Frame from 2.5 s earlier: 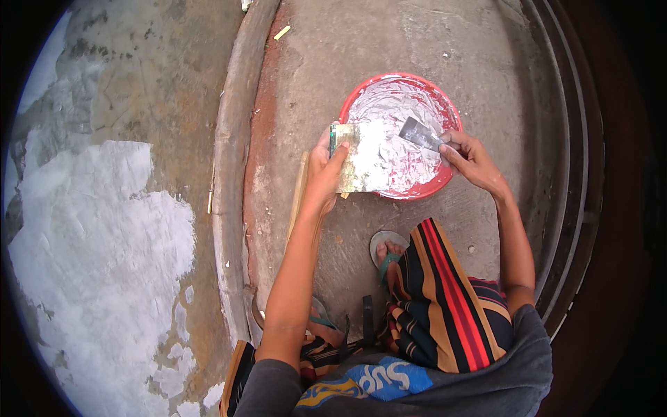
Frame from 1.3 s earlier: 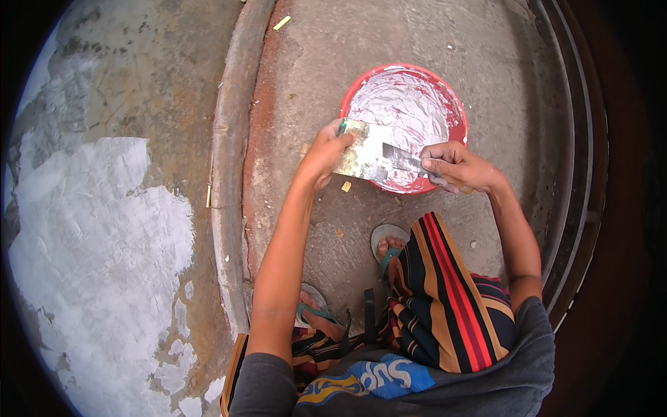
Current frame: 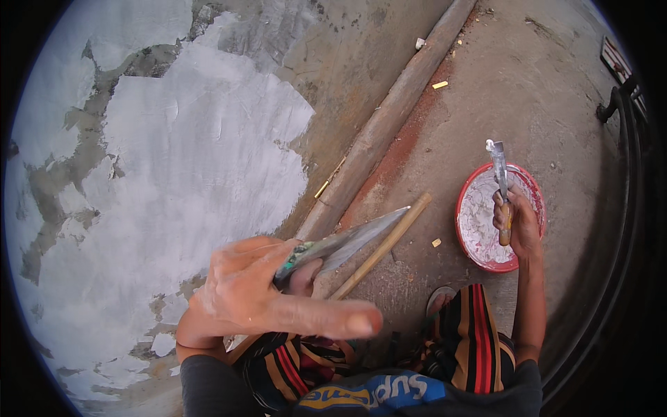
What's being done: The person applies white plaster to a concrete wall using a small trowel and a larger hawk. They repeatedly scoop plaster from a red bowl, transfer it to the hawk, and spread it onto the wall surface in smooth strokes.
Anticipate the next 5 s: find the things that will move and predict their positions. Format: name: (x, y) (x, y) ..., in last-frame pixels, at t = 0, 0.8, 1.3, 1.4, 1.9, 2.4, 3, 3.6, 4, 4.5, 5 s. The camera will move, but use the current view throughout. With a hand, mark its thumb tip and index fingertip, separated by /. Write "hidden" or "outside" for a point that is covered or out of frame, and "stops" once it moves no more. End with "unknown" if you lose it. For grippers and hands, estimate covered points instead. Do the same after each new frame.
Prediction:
narrow putty knife with yellow handle: (503, 194) (348, 98) (340, 113) (339, 112) (329, 105) (329, 101) (334, 98) (337, 110) (333, 105) (351, 91) (352, 92)
wide metal plaster scraper with green grip: (339, 246) (300, 340) (289, 337) (286, 338) (286, 339) (288, 340) (288, 342) (295, 342) stops
left hand: (319, 287)/(346, 242) (294, 355)/(304, 335) (282, 354)/(291, 333) (281, 354)/(290, 333) (281, 356)/(289, 332) (283, 355)/(292, 333) (285, 357)/(294, 336) (286, 355)/(299, 335) (291, 357)/(303, 334) stops
right hand: (516, 192)/(504, 184) (351, 95)/(347, 77) (337, 114)/(340, 95) (340, 113)/(342, 95) (325, 113)/(327, 88) (329, 112)/(328, 86) (342, 113)/(332, 89) (342, 118)/(335, 93) (344, 113)/(332, 91) (352, 104)/(344, 81) (352, 103)/(348, 84)

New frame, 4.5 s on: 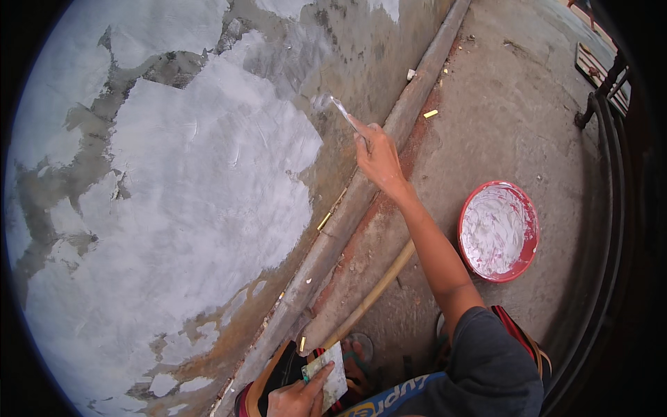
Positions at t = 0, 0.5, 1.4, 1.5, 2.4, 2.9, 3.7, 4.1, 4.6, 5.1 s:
narrow putty knife with yellow handle: (354, 124) (356, 125) (354, 118) (353, 118) (359, 117) (321, 125) (355, 120) (337, 131) (324, 149) (332, 135)
wide metal plaster scraper with green grip: (325, 376) (325, 373) (314, 378) (313, 378) (310, 290) (267, 315) (270, 327) (279, 324) (286, 323) (288, 324)
left hand: (316, 390)/(329, 366) (317, 387)/(330, 363) (309, 391)/(319, 367) (307, 391)/(317, 367) (292, 293)/(303, 285) (250, 321)/(254, 312) (255, 330)/(263, 321) (263, 329)/(272, 319) (270, 326)/(280, 317) (271, 328)/(282, 319)
right hand: (355, 137)/(348, 114) (357, 135)/(351, 117) (357, 112)/(345, 100) (356, 113)/(344, 102) (358, 112)/(353, 98) (311, 139)/(316, 118) (347, 110)/(343, 108) (334, 124)/(333, 116) (320, 143)/(322, 126) (325, 127)/(325, 113)

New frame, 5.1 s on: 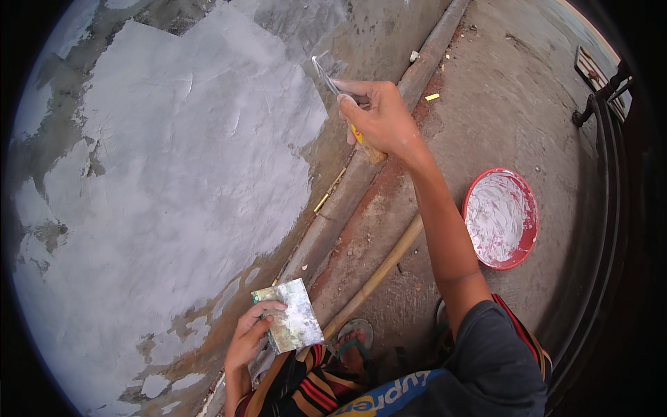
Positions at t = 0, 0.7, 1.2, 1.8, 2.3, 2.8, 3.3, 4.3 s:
narrow putty knife with yellow handle: (345, 106) (345, 91) (339, 108) (335, 114) (334, 111) (352, 91) (351, 93) (365, 65)
right hand: (339, 97)/(337, 82) (340, 89)/(337, 74) (331, 109)/(329, 90) (336, 112)/(331, 89) (327, 110)/(327, 88) (348, 95)/(340, 79) (348, 89)/(338, 71) (366, 74)/(355, 53)

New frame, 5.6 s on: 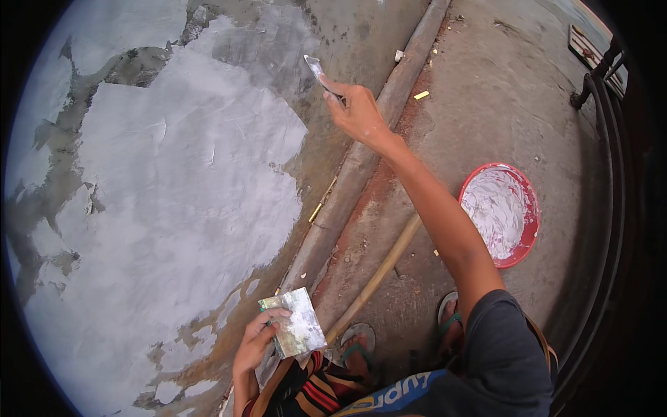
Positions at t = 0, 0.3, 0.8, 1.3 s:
narrow putty knife with yellow handle: (330, 90) (341, 88) (325, 91) (347, 75)
wide metal plaster scraper with green grip: (292, 323) (295, 322) (296, 317) (312, 309)
left hand: (276, 327)/(287, 317) (280, 326)/(289, 315) (281, 320)/(292, 309) (297, 311)/(307, 301)
right hand: (334, 94)/(326, 73) (339, 100)/(332, 81) (323, 96)/(324, 73) (347, 91)/(339, 74)

